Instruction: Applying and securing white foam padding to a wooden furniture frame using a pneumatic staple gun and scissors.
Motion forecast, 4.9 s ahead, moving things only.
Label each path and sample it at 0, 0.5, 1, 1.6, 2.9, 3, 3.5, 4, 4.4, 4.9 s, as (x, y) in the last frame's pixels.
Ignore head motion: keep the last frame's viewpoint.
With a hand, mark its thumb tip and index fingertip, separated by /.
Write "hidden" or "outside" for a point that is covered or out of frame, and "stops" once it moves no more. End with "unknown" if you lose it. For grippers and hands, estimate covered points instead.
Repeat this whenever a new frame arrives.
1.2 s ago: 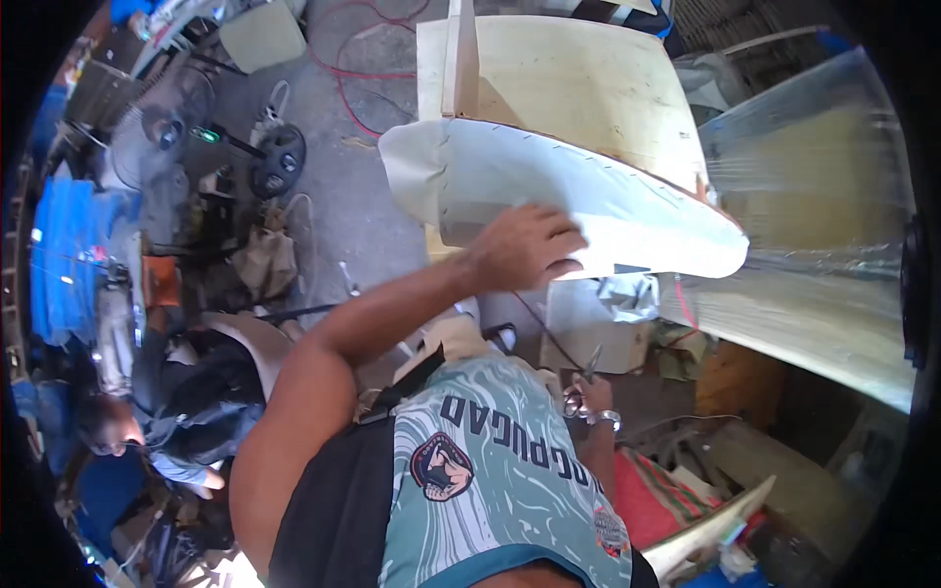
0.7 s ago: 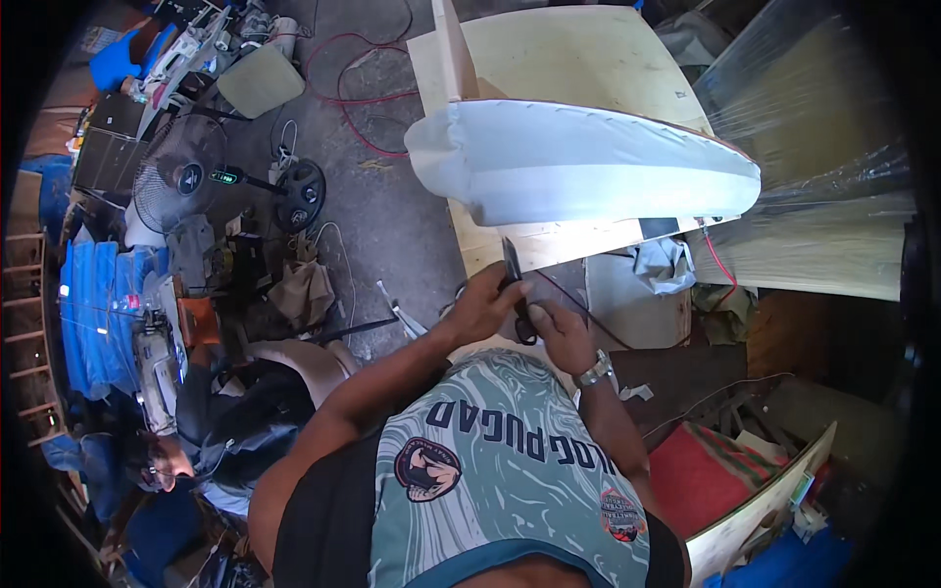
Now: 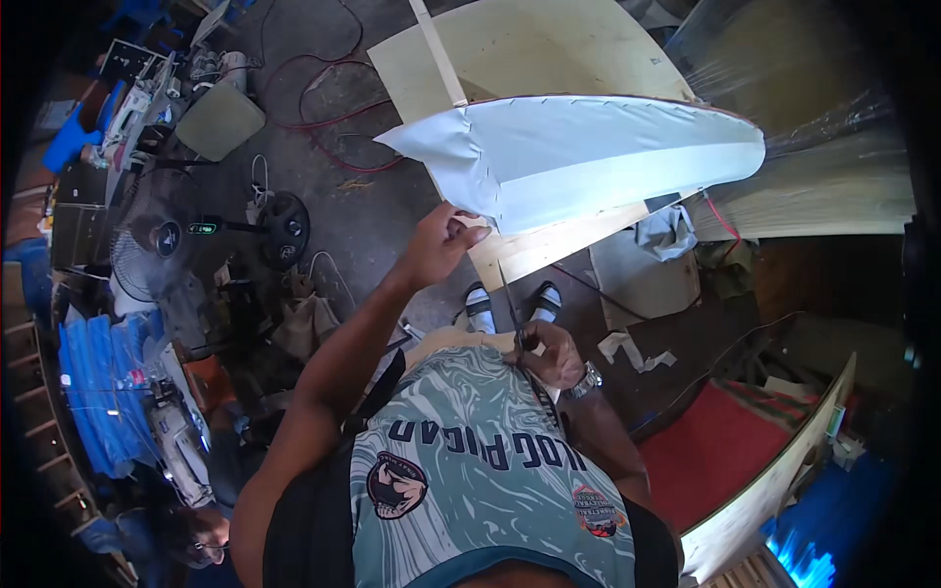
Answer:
black metal scissors: (515, 318) (515, 278) (498, 272) (497, 261) (512, 239) (513, 234) (508, 202) (499, 180) (492, 167) (606, 316)
white fabric scrap: (447, 159) (441, 161) (440, 166) (439, 162) (448, 156) (456, 154) (461, 159) (469, 181) (460, 216) hidden
left hand: (479, 232)/(473, 214) (479, 233)/(474, 229) (476, 235)/(474, 227) (476, 240)/(471, 234) (485, 232)/(461, 239) (489, 234)/(466, 240) (476, 234)/(470, 240) (484, 247)/(485, 245) (484, 275)/(476, 275) (431, 291)/(426, 289)
right hand: (508, 359)/(522, 342) (523, 324)/(529, 308) (503, 306)/(509, 292) (499, 307)/(507, 292) (523, 285)/(526, 289) (527, 276)/(529, 287) (525, 233)/(526, 248) (513, 207)/(526, 230) (502, 202)/(513, 219) (588, 333)/(603, 346)

